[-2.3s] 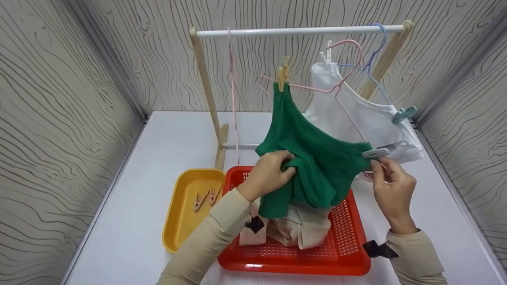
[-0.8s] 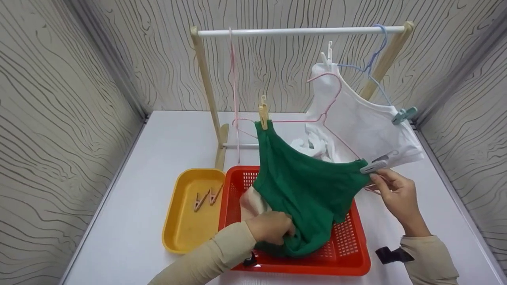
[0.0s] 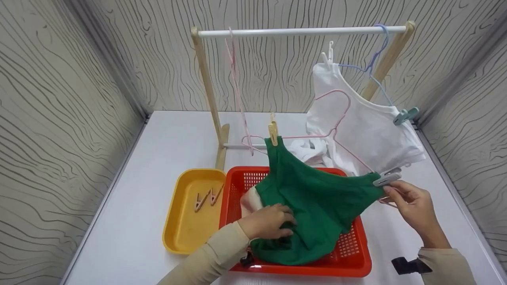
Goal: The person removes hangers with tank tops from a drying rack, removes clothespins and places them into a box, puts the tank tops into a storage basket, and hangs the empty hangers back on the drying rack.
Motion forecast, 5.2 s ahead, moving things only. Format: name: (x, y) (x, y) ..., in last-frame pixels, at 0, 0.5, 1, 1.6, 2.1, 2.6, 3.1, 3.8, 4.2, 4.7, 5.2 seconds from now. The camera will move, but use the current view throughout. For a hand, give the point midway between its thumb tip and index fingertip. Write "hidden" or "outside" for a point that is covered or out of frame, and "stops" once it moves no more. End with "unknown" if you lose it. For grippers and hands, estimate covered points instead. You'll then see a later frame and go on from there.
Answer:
green tank top: (309, 206) (316, 203) (320, 204) (321, 206) (316, 214) (313, 219) (311, 219) (305, 219) stops
pink wire hanger: (332, 138) (350, 136) (363, 134) (370, 137) (343, 148) (331, 159) (325, 161) (313, 158) (309, 159) stops
pale yellow clothespin: (273, 131) (291, 127) (302, 121) (306, 124) (284, 143) (270, 155) (262, 160) (249, 160) (245, 162) stops
gray clothespin: (387, 179) (403, 182) (415, 185) (421, 189) (403, 189) (396, 193) (391, 191) (381, 186) (373, 186) stops
left hand: (300, 236) (298, 237) (299, 226) (298, 229) (296, 212) (290, 188) (270, 167) (252, 162) (246, 163) (253, 168) (252, 170)
right hand: (388, 195) (403, 199) (413, 200) (418, 203) (403, 206) (397, 209) (390, 206) (380, 199) (373, 200) stops

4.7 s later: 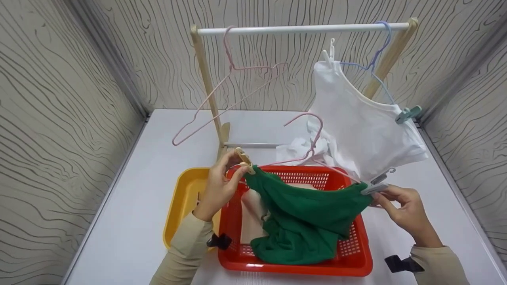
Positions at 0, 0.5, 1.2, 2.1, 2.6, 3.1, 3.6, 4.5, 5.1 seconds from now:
pink wire hanger: (310, 158) (309, 159) (311, 155) (315, 154) stops
pale yellow clothespin: (245, 159) (244, 159) (242, 163) (221, 155) (214, 158) (206, 163) (197, 175) hidden hidden
left hand: (253, 167) (253, 170) (248, 169) (232, 164) (227, 167) (219, 172) (210, 183) (201, 199) (201, 199)

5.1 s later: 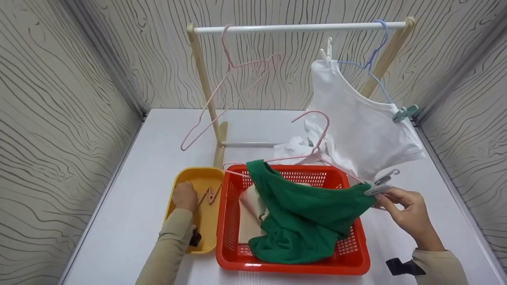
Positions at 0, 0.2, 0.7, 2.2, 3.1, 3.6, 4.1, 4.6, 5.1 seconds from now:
green tank top: (303, 217) (303, 217) (302, 217) (303, 217) (302, 216) (303, 216) (307, 218) (307, 230) (311, 234)
left hand: (199, 199) (198, 199) (201, 196) (227, 176) (252, 172) (280, 173) (316, 186) (353, 193) (369, 193)
right hand: (379, 201) (378, 200) (377, 200) (377, 200) (374, 199) stops

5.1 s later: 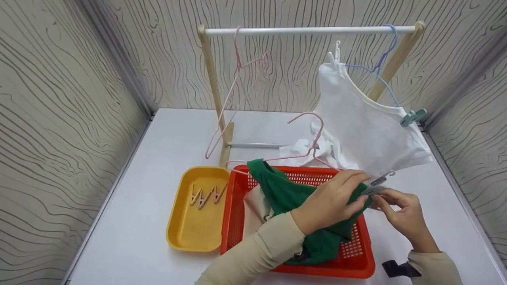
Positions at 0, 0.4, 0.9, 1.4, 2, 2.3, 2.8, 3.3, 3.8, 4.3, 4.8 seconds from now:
green tank top: (315, 236) (300, 201) (298, 199) (297, 199) (297, 200) (297, 199) (313, 234) (311, 229) (308, 222) (306, 219) (305, 218)
gray clothespin: (375, 186) (376, 186) (380, 185) (381, 189) (381, 194) (377, 194) (359, 198) (336, 196) (311, 194) (293, 193) (275, 193)
left hand: (375, 196) (386, 194) (391, 193) (390, 198) (394, 204) (389, 202) (374, 204) (355, 202) (328, 200) (307, 198) (288, 200)

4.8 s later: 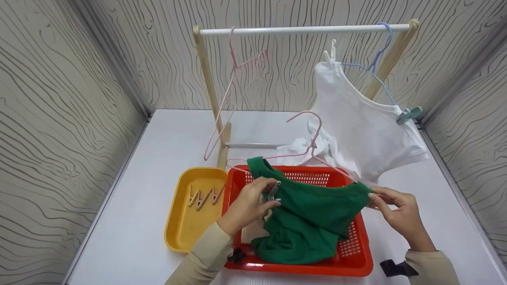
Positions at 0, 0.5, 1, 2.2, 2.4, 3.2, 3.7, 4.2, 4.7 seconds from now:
gray clothespin: (273, 192) (256, 191) (240, 190) (213, 189) (209, 194) (209, 214) (209, 226) (209, 226) hidden
left hand: (286, 199) (268, 198) (252, 196) (225, 197) (222, 200) (217, 220) (216, 219) (225, 206) (231, 197)

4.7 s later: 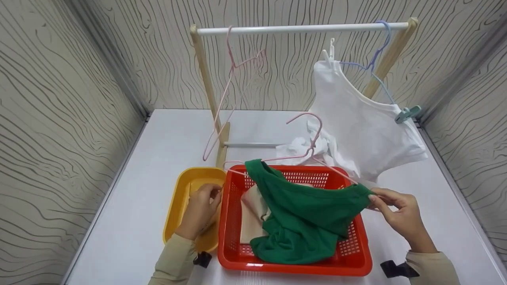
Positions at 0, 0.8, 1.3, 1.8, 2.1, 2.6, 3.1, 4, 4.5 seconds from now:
pink wire hanger: (311, 157) (309, 159) (306, 161) (301, 164) (296, 165) (295, 167) (288, 164) (274, 155) (269, 152)
left hand: (230, 198) (240, 185) (251, 179) (256, 181) (263, 181) (261, 181) (255, 179) (243, 175) (241, 174)
right hand: (373, 203) (372, 203) (371, 204) (367, 205) (364, 205) (366, 203) (379, 200) (384, 201) (377, 203)

